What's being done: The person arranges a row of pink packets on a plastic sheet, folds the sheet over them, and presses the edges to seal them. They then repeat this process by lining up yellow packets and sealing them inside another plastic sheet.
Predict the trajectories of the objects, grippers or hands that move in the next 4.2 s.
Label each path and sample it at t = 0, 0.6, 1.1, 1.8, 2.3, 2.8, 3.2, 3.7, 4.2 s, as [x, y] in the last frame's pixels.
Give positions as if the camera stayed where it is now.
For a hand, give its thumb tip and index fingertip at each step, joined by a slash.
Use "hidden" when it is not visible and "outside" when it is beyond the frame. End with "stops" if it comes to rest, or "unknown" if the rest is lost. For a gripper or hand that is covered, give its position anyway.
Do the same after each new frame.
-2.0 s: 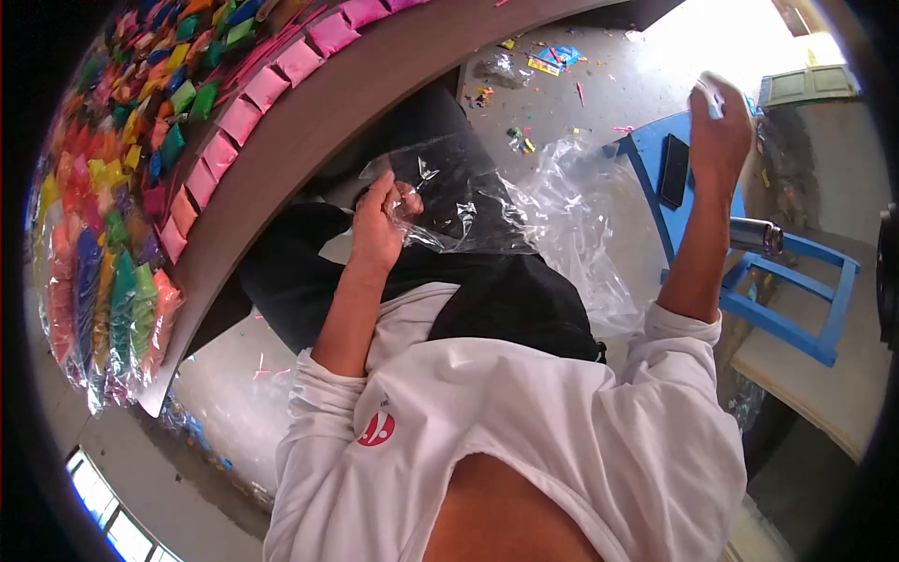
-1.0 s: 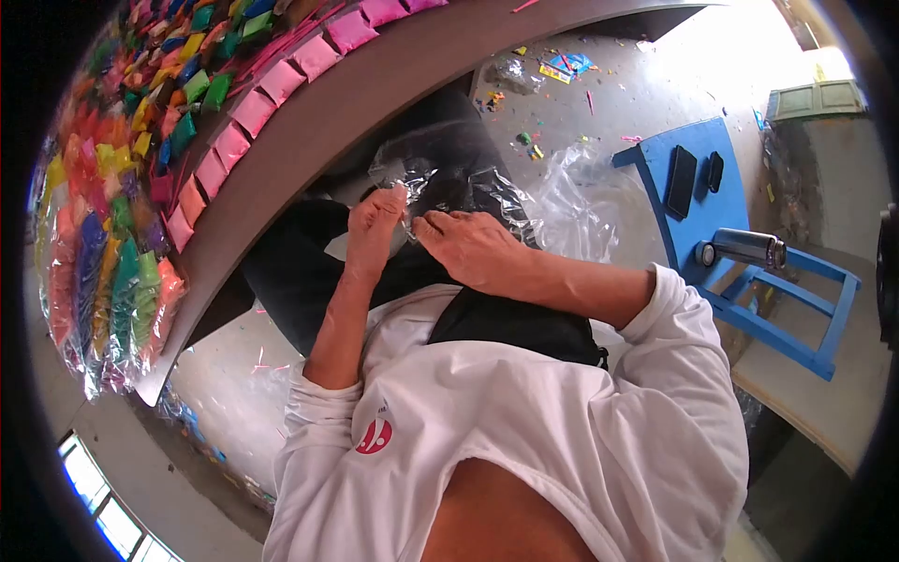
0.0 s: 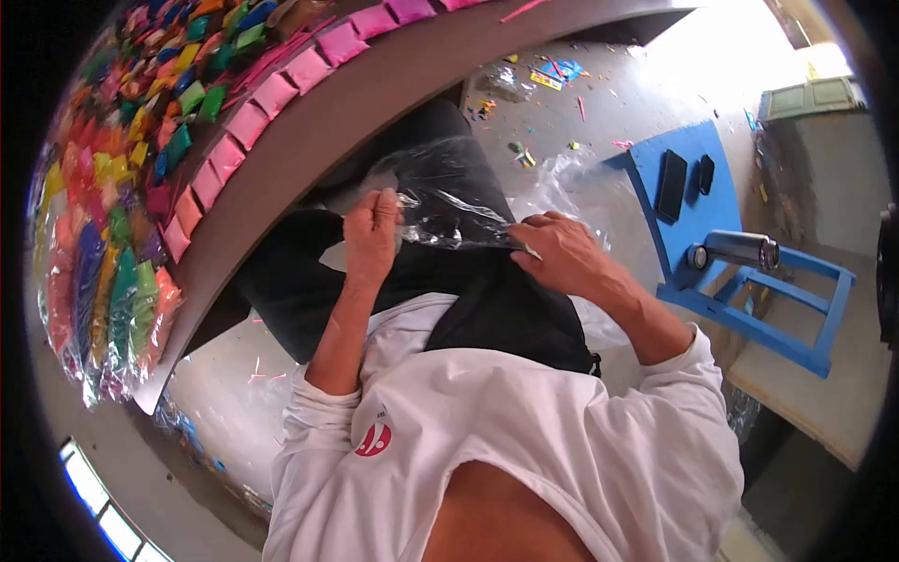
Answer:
clear plastic sheet: [442, 197] [391, 200] [295, 193] [323, 134] [294, 126] [304, 123] [317, 118] [316, 113] [300, 124]
left hand: [389, 192]/[396, 212] [326, 217]/[330, 229] [221, 215]/[242, 220] [223, 198]/[243, 209] [227, 193]/[249, 206] stops
right hand: [518, 261]/[518, 236] [412, 283]/[394, 258] [340, 271]/[320, 259] outside outside outside outside outside outside

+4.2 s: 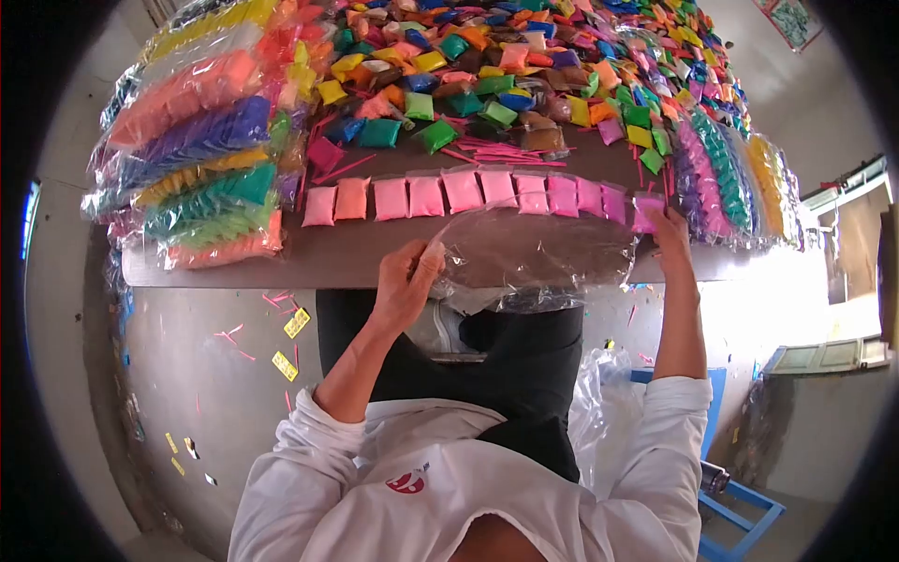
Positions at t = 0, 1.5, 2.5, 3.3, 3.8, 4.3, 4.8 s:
clear plastic sheet: [534, 253] [559, 236] [559, 239] [565, 249] [570, 246] [567, 245] [563, 238]
magenta packet: [649, 212] [493, 255] [483, 257] [483, 256] [483, 253] [476, 252] [484, 253]
magenta packet: [642, 218] [482, 260] [466, 262] [467, 257] [466, 254] [460, 252] [465, 261]
left hand: [439, 247]/[437, 266] [459, 226]/[462, 245] [458, 232]/[463, 248] [454, 232]/[458, 249] [450, 232]/[461, 242] [451, 228]/[457, 247] [464, 236]/[463, 247]
right hand: [647, 208]/[647, 210] [484, 275]/[499, 225] [477, 278]/[487, 253] [468, 286]/[472, 228] [470, 275]/[479, 228] [474, 282]/[479, 238] [486, 275]/[481, 236]

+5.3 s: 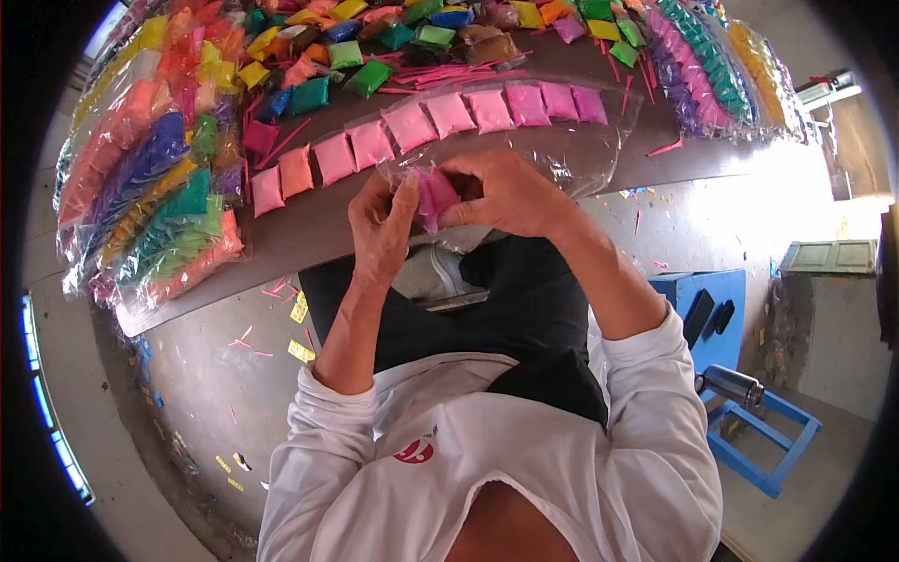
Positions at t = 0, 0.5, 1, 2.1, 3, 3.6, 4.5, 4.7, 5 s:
clear plastic sheet: [541, 152] [548, 152] [540, 165] [516, 168] [515, 166] [541, 147] [525, 143] [516, 158] [522, 156]
magenta packet: [589, 104] [589, 104] [589, 104] [601, 98] [701, 106] [483, 174] [478, 193] stops
magenta packet: [558, 101] [558, 101] [558, 101] [558, 101] [691, 119] [468, 194] [454, 198] stops
right hand: [446, 221]/[443, 180] [458, 216]/[459, 185] [443, 219]/[450, 197] [597, 108]/[598, 87] [685, 105]/[696, 92] [468, 208]/[494, 141] [482, 225]/[494, 186] [614, 102]/[615, 84] [566, 76]/[562, 56]

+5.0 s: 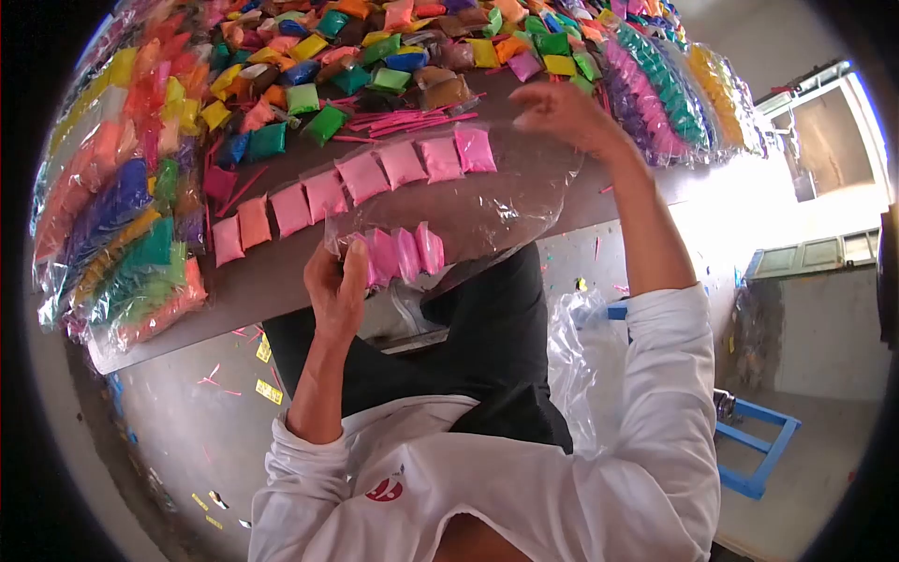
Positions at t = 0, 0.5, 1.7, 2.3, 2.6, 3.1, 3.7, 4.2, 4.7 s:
clear plastic sheet: [471, 208] [458, 205] [459, 204] [465, 190] [469, 192] [451, 198] [436, 213] [431, 208] [422, 216]
bright pink packet: [475, 149] [484, 149] [589, 98] [463, 235] [462, 242] stops
pink packet: [440, 159] [440, 159] [581, 112] [448, 242] [445, 249] stops
light pink packet: [400, 164] [400, 164] [400, 164] [400, 164] [400, 164] [400, 164] [398, 157] [373, 155] [357, 176]
light pink packet: [362, 176] [362, 176] [362, 176] [362, 176] [362, 176] [362, 176] [362, 176] [362, 176] [369, 193]
right hand: [517, 121]/[514, 98] [492, 151]/[491, 127] [591, 93]/[600, 74] [452, 258]/[456, 205] [465, 270]/[452, 215] [472, 212]/[474, 176] [409, 162]/[390, 129] [385, 153]/[391, 136] [364, 189]/[347, 150]

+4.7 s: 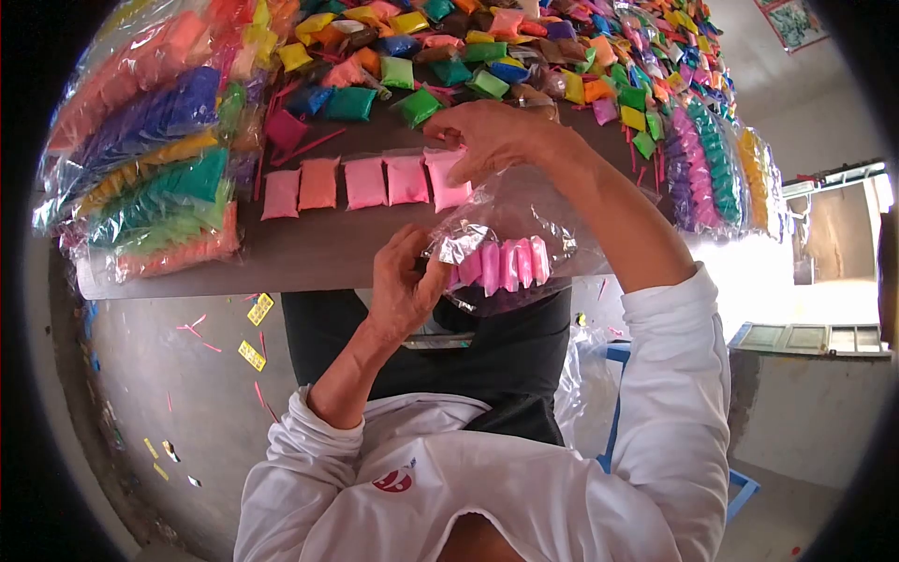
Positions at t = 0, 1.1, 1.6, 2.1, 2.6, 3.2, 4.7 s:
clear plastic sheet: [517, 232] [535, 225] [543, 223] [523, 226] [500, 239] [498, 236] [536, 226]
light pink packet: [451, 171] [621, 240] [577, 259] [569, 264] [563, 264] [557, 262] [571, 260]
light pink packet: [449, 190] [596, 245] [555, 258] [553, 260] [551, 260] stops
light pink packet: [406, 180] [406, 180] [406, 180] [406, 180] [407, 179] [369, 166] [598, 244]
light pink packet: [365, 183] [365, 183] [365, 183] [365, 183] [365, 183] [365, 186] [581, 250]
right hand: [457, 187]/[442, 141] [614, 250]/[632, 225] [575, 279]/[581, 236] [621, 203]/[612, 190] [414, 176]/[404, 138] [378, 175]/[399, 146] [605, 266]/[613, 265]

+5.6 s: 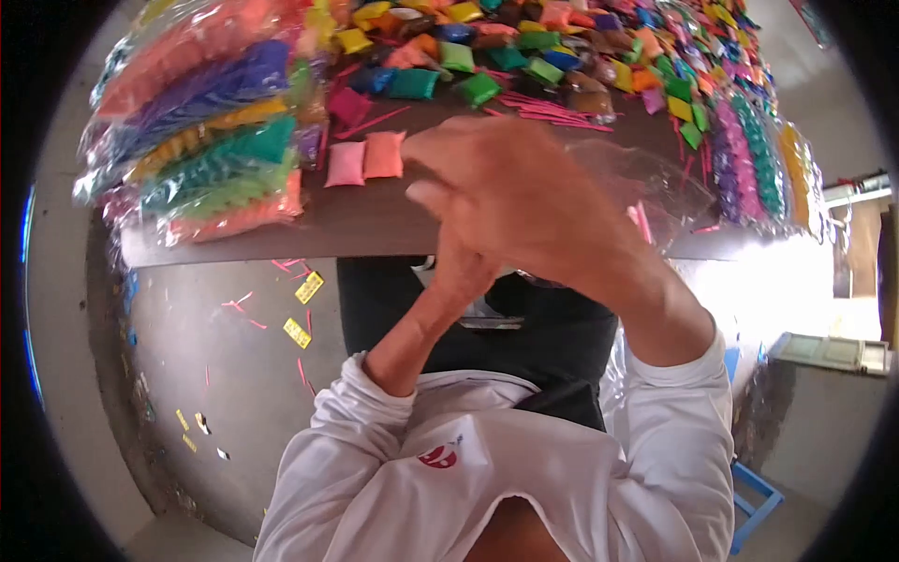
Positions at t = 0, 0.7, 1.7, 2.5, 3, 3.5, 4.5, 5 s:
clear plastic sheet: [639, 190] [602, 200] [606, 205] [589, 215] [596, 206] [662, 204] [586, 209] [581, 200]
magenta packet: hidden [566, 237] [568, 238] [570, 240] [551, 239] [556, 239] [569, 240] [551, 220]
magenta packet: hidden [547, 232] [549, 239] [550, 239] [532, 230] [539, 233] [552, 239] [533, 211]
bright pink packet: hidden [603, 234] [595, 233] [595, 232] [582, 237] [586, 236] [594, 234] hidden
light pink packet: [346, 163] hidden [662, 234] [638, 238] hidden hidden [657, 243] hidden
left hand: [513, 214]/[508, 203] [502, 227]/[512, 218] [507, 212]/[508, 223] [509, 213]/[504, 225] [502, 208]/[497, 225] [504, 206]/[499, 225] [503, 212]/[496, 225] [500, 174]/[487, 204]
right hand: [428, 193]/[430, 167] [329, 172]/[333, 163] [671, 242]/[681, 238] [614, 255]/[624, 206] [587, 294]/[599, 203] [521, 203]/[524, 148] [577, 86]/[576, 58] [580, 266]/[587, 200]

